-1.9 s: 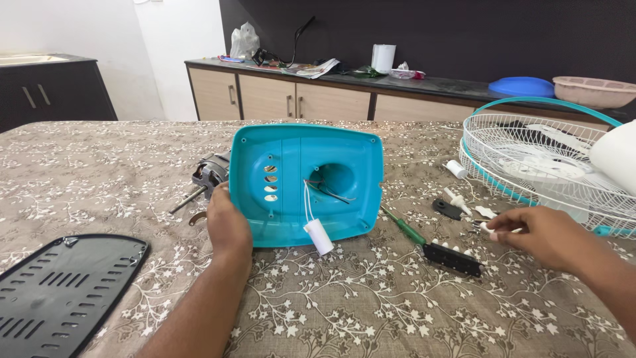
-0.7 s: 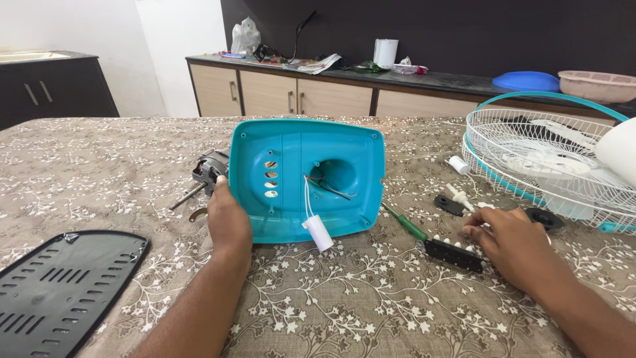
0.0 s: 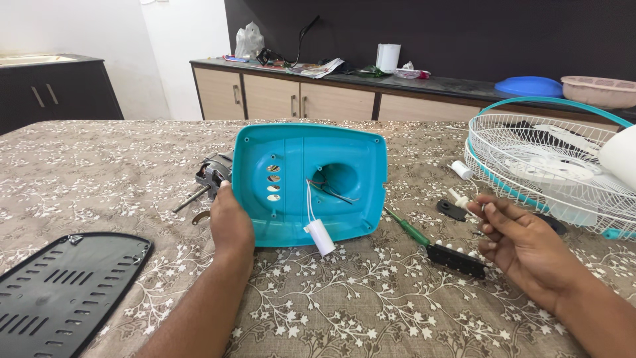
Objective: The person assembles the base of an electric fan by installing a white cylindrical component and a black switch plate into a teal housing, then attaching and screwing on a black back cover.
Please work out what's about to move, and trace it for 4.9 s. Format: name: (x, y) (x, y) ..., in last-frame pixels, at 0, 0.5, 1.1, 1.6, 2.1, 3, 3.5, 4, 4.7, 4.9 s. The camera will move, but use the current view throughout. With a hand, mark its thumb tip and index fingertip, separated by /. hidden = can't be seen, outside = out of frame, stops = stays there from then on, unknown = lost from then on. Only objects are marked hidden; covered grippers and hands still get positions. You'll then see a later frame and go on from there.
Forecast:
small metal screw: hidden hidden hidden hidden hidden hidden (142, 252) (136, 243) (310, 223) (322, 223)
left hand: (221, 183)/(242, 186) (224, 182)/(244, 181) (139, 224)/(134, 223) (134, 253)/(124, 251) (121, 252)/(119, 243) (125, 260)/(128, 255) (139, 264)/(141, 251) (141, 242)/(134, 247) (309, 232)/(306, 199) (324, 228)/(317, 190)
right hand: (493, 210)/(478, 204) (484, 244)/(479, 240) (373, 241)/(372, 235) (231, 296)/(229, 290) (238, 316)/(238, 313) (235, 320)/(238, 315) (238, 323)/(238, 317) (245, 301)/(243, 297) (321, 222)/(312, 237) (332, 225)/(326, 239)

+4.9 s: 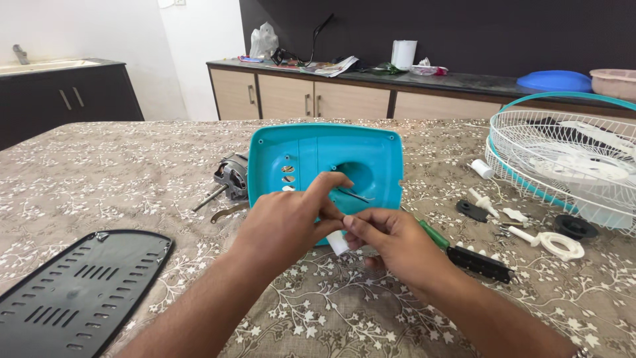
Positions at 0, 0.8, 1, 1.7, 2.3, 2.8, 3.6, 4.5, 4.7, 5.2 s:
white cylindrical capacitor with wires: (338, 242) (335, 234) (339, 226) (364, 195) (361, 198) (343, 176) (342, 175) (342, 185) (341, 183) (347, 187)
left hand: (346, 224)/(340, 186) (341, 258)/(331, 214) (346, 252)/(335, 207) (376, 212)/(353, 173) (351, 209)/(357, 174) (331, 193)/(326, 163) (326, 195)/(326, 165) (342, 206)/(327, 186) (340, 198)/(330, 185) (328, 181)/(326, 178)
right hand: (354, 222)/(347, 236) (376, 219)/(366, 216) (375, 218)/(364, 219) (386, 193)/(375, 199) (375, 187)/(360, 198) (380, 160)/(375, 163) (349, 180)/(348, 177) (352, 180)/(351, 180) (352, 181)/(351, 181) (340, 191)/(349, 171)

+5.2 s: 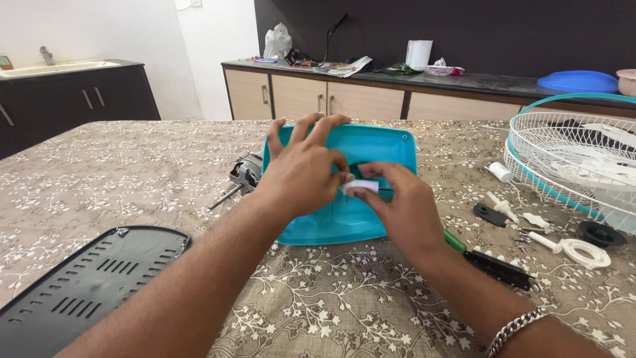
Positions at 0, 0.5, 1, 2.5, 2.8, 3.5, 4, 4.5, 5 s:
left hand: (344, 180)/(341, 177) (345, 199)/(347, 164) (342, 197)/(343, 168) stops
right hand: (355, 191)/(365, 171) (361, 193)/(365, 169) (360, 188)/(363, 166) (354, 171)/(351, 172) (352, 168)/(352, 173) (349, 174)/(365, 166) (407, 204)/(414, 199) (353, 176)/(354, 174) (353, 169)/(355, 177)

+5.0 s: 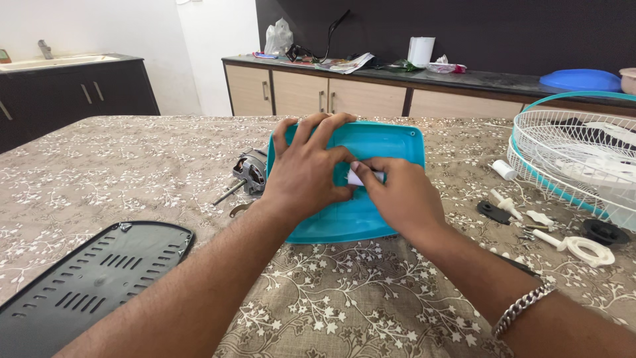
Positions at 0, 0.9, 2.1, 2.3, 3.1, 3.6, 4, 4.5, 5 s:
green-handled screwdriver: (455, 233) (455, 233) (455, 233) (455, 233) (455, 233) (455, 233) (455, 233) (469, 185) (411, 143)
left hand: (346, 195)/(347, 169) (334, 195)/(334, 170) (337, 190)/(338, 174) (354, 194)/(338, 172) (343, 190)/(345, 166) stops
right hand: (355, 166)/(357, 174) (350, 167)/(353, 162) (360, 161)/(355, 160) (359, 160)/(354, 157) (352, 166)/(363, 168) (361, 168)/(374, 168) (441, 176)/(446, 186) (454, 193)/(459, 195) (393, 158)/(392, 142)

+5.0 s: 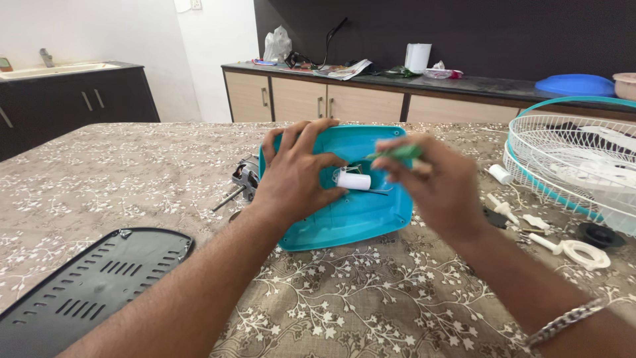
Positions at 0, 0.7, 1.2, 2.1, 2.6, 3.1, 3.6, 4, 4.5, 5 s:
green-handled screwdriver: (397, 153) (355, 195) (355, 197) (350, 174) hidden hidden hidden hidden hidden hidden
right hand: (387, 165)/(386, 150) (350, 198)/(355, 181) (349, 201)/(354, 182) (349, 195)/(335, 173) (348, 199)/(335, 170) (343, 202)/(331, 180) (366, 198)/(348, 171) (361, 201)/(346, 173) (358, 192)/(335, 173) (359, 195)/(336, 179)

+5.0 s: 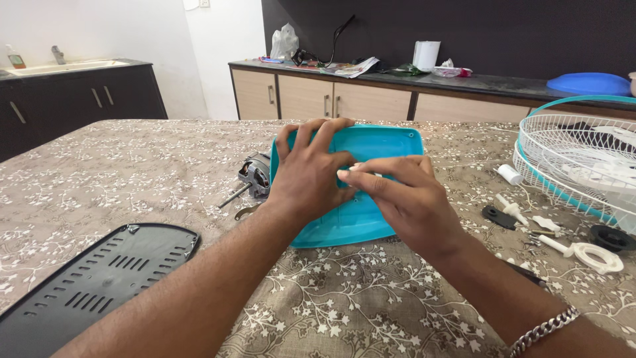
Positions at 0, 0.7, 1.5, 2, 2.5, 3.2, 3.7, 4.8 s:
white cylindrical capacitor with wires: (355, 179) (357, 177) (356, 178) (358, 179) (361, 180) (357, 179) (357, 179) (371, 184)
green-handled screwdriver: hidden (367, 169) (383, 180) (377, 191) (377, 186) (377, 180) (382, 189) (441, 158)
left hand: (351, 190)/(348, 173) (349, 191)/(349, 170) (353, 194)/(350, 171) (353, 192)/(348, 170) (349, 195)/(350, 169) (354, 191)/(350, 171) (354, 191)/(352, 173) (271, 197)/(282, 200)
right hand: (369, 192)/(346, 175) (376, 186)/(370, 178) (367, 186)/(371, 170) (367, 199)/(365, 178) (375, 187)/(369, 167) (360, 185)/(374, 172) (371, 193)/(371, 177) (428, 150)/(428, 173)

